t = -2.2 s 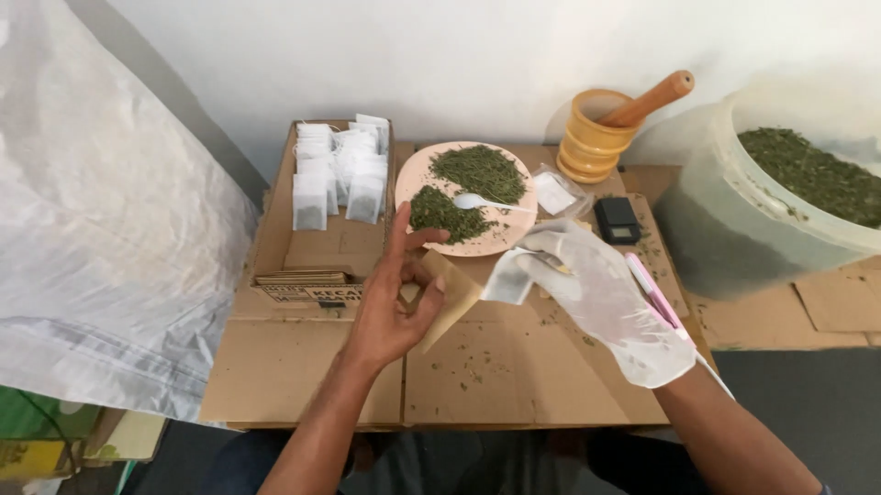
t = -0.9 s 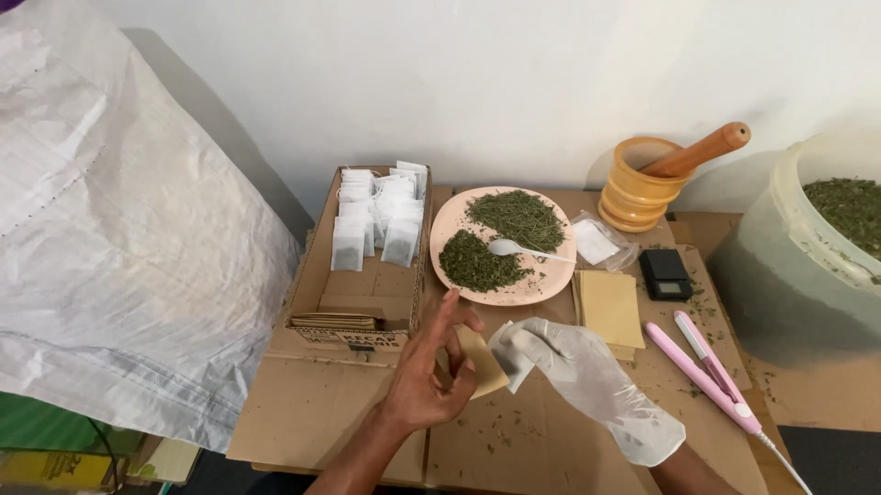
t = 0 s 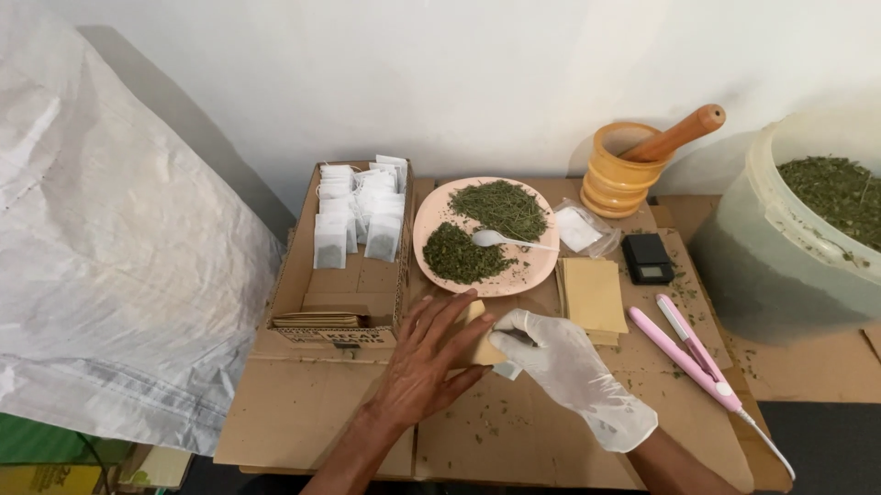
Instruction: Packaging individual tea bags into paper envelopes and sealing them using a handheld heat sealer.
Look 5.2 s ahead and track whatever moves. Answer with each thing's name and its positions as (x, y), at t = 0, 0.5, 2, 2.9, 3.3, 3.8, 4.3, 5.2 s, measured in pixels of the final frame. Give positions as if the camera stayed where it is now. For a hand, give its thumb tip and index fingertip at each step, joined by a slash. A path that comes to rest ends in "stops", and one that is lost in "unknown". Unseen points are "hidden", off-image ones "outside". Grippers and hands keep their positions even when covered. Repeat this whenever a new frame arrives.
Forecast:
brown paper envelope: (480, 338) (483, 360) (471, 374) (451, 391) (451, 389) (478, 379) (485, 387) (485, 386)
white tea bag: (507, 367) (519, 383) (505, 409) (484, 423) (503, 411) (512, 407) hidden hidden
left hand: (486, 369)/(487, 314) (487, 384)/(487, 344) (484, 401)/(473, 318) (460, 344)/(467, 335) (451, 329)/(461, 321) (496, 421)/(489, 348) (499, 418)/(498, 347) (507, 416)/(496, 345)
right hand: (494, 337)/(492, 348) (488, 356)/(504, 370) (489, 367)/(498, 387) (470, 380)/(465, 396) (484, 392)/(472, 392) (497, 368)/(483, 376) (497, 384)/(485, 385) (482, 365)/(473, 360)

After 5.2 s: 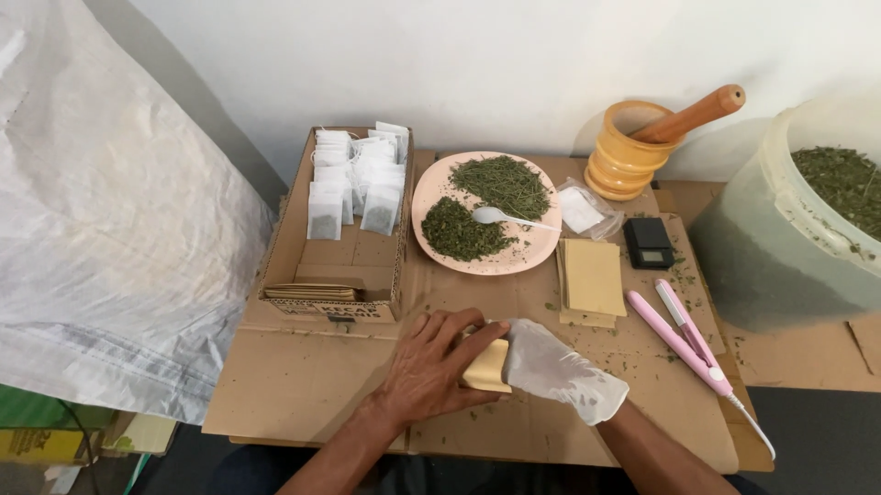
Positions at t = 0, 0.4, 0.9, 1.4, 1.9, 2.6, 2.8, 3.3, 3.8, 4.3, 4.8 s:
brown paper envelope: (487, 364) (483, 364) (456, 332) (466, 341) (469, 335) (464, 329) (464, 329) (458, 326) (461, 326) (455, 326) (454, 323)
white tea bag: hidden hidden (525, 313) (503, 322) (496, 309) (480, 307) (488, 309) (486, 306) (483, 307) (477, 312) (479, 316)
left hand: (508, 395)/(502, 324) (500, 385)/(495, 328) (478, 361)/(462, 294) (499, 373)/(469, 301) (501, 368)/(464, 296) (498, 357)/(454, 291) (495, 354)/(454, 292) (481, 346)/(447, 287) (488, 348)/(450, 287) (480, 340)/(445, 287) (473, 337)/(445, 289)
right hand: (485, 344)/(475, 338) (480, 347)/(470, 338) (545, 301)/(528, 280) (518, 312)/(498, 295) (514, 304)/(497, 289) (485, 316)/(471, 289) (495, 312)/(509, 239) (480, 321)/(481, 306) (488, 323)/(484, 311) (491, 324)/(481, 312) (498, 330)/(475, 315)

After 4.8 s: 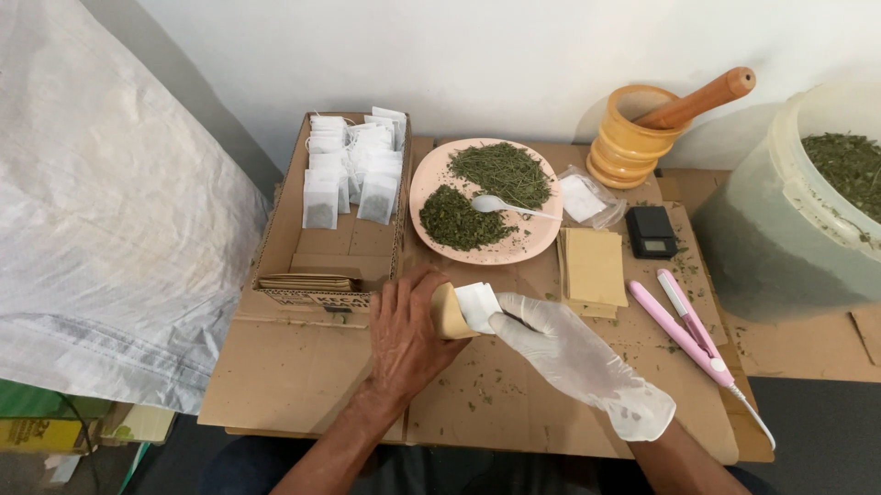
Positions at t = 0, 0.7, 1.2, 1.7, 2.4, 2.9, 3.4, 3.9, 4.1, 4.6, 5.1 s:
brown paper envelope: (452, 312) (441, 307) (445, 312) (451, 314) (469, 303) (464, 312) (465, 323) (463, 320) (467, 327) stops
white tea bag: (478, 305) (463, 305) (461, 308) (463, 315) (532, 285) hidden hidden hidden hidden hidden hidden
left hand: (471, 326)/(443, 278) (468, 317)/(433, 271) (470, 320)/(438, 275) (460, 319)/(449, 287) (422, 305)/(416, 340) (411, 309)/(442, 306) (410, 317)/(441, 287) (404, 309)/(453, 288) (417, 318)/(462, 290) (451, 343)/(462, 290) (463, 334)/(477, 290)
right hand: (497, 320)/(473, 304) (478, 318)/(462, 300) (466, 325)/(436, 299) (455, 334)/(435, 312) (525, 305)/(493, 286) (498, 332)/(464, 306) (484, 354)/(444, 316) (482, 351)/(442, 321) (480, 361)/(441, 323) (483, 372)/(440, 328) (467, 375)/(443, 331)

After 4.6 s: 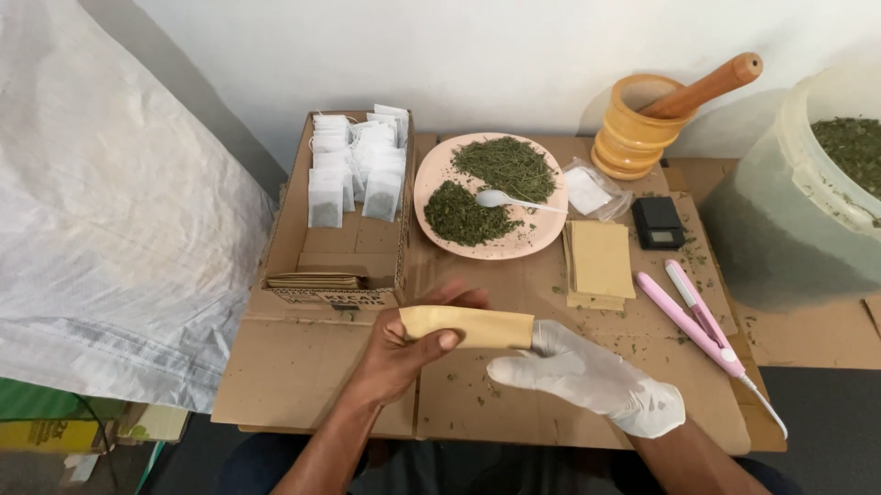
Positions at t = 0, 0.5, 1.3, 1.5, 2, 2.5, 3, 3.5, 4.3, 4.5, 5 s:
brown paper envelope: (468, 327) (469, 323) (469, 326) (468, 315) (470, 310) (465, 295) (490, 322) (479, 351) (482, 366) (478, 371) (468, 374)
left hand: (455, 337)/(465, 285) (467, 329)/(481, 285) (461, 316)/(489, 282) (454, 312)/(480, 280) (479, 340)/(483, 312) (470, 323)/(470, 298) (480, 350)/(489, 324) (455, 320)/(460, 316) (457, 323)/(462, 309) (454, 316)/(459, 304) (436, 318)/(449, 323)
right hand: (487, 365)/(444, 323) (472, 369)/(447, 326) (488, 342)/(461, 327) (478, 323)/(458, 313) (508, 309)/(503, 293) (523, 295)/(538, 260) (517, 295)/(531, 316) (504, 314)/(501, 311) (502, 324)/(480, 306) (501, 325)/(477, 306) (495, 345)/(476, 328)

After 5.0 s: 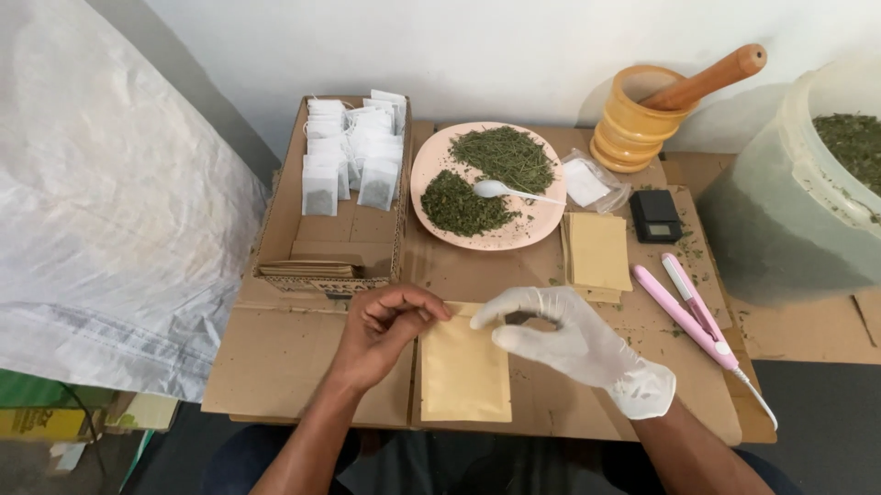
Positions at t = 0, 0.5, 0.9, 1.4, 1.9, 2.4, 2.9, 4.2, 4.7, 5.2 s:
brown paper envelope: (465, 363) (466, 366) (460, 361) (461, 372) (474, 367) (476, 367) (466, 352) (485, 296) (488, 296) (500, 307)
pink handheld heat sealer: (687, 312) (687, 312) (687, 312) (687, 312) (687, 312) (687, 312) (687, 312) (689, 311) (731, 305) (593, 321)
left hand: (434, 307)/(447, 312) (457, 333)/(467, 327) (442, 317)/(455, 300) (442, 315)/(459, 310) (447, 327)/(478, 325) (460, 323)/(471, 319) (463, 346)/(464, 289) (464, 322)/(470, 313) (466, 323)/(475, 301) (478, 332)/(483, 311)
right hand: (493, 334)/(474, 317) (476, 321)/(478, 321) (494, 320)/(472, 318) (493, 320)/(463, 307) (488, 321)/(481, 304) (489, 313)/(485, 332) (492, 312)/(483, 307) (681, 336)/(722, 334) (728, 332)/(739, 309) (594, 349)/(590, 288)

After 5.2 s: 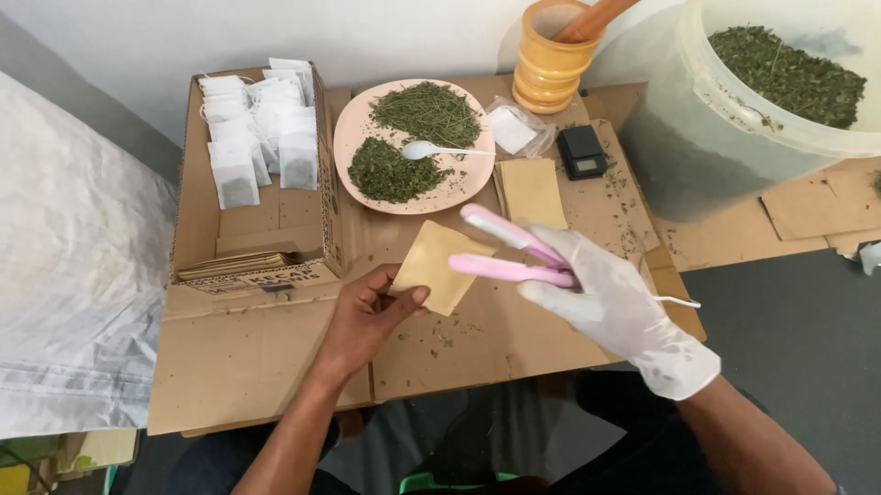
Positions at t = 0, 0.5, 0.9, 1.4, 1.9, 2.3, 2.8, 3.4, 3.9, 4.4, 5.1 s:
pink handheld heat sealer: (530, 263) (487, 248) (478, 241) (477, 235) (471, 232) stops
left hand: (423, 295)/(426, 274) (423, 288)/(425, 273) (416, 283)/(419, 268) (415, 283)/(417, 268) (399, 275)/(410, 264) (404, 280)/(413, 267) (394, 267)/(415, 256) (396, 269)/(415, 253) (398, 269)/(415, 255) stops
right hand: (532, 289)/(522, 232) (485, 269)/(487, 228) (478, 258)/(478, 226) (479, 251)/(477, 227) (475, 250)/(472, 225) (475, 246)/(473, 223) (475, 241)/(476, 220) stops

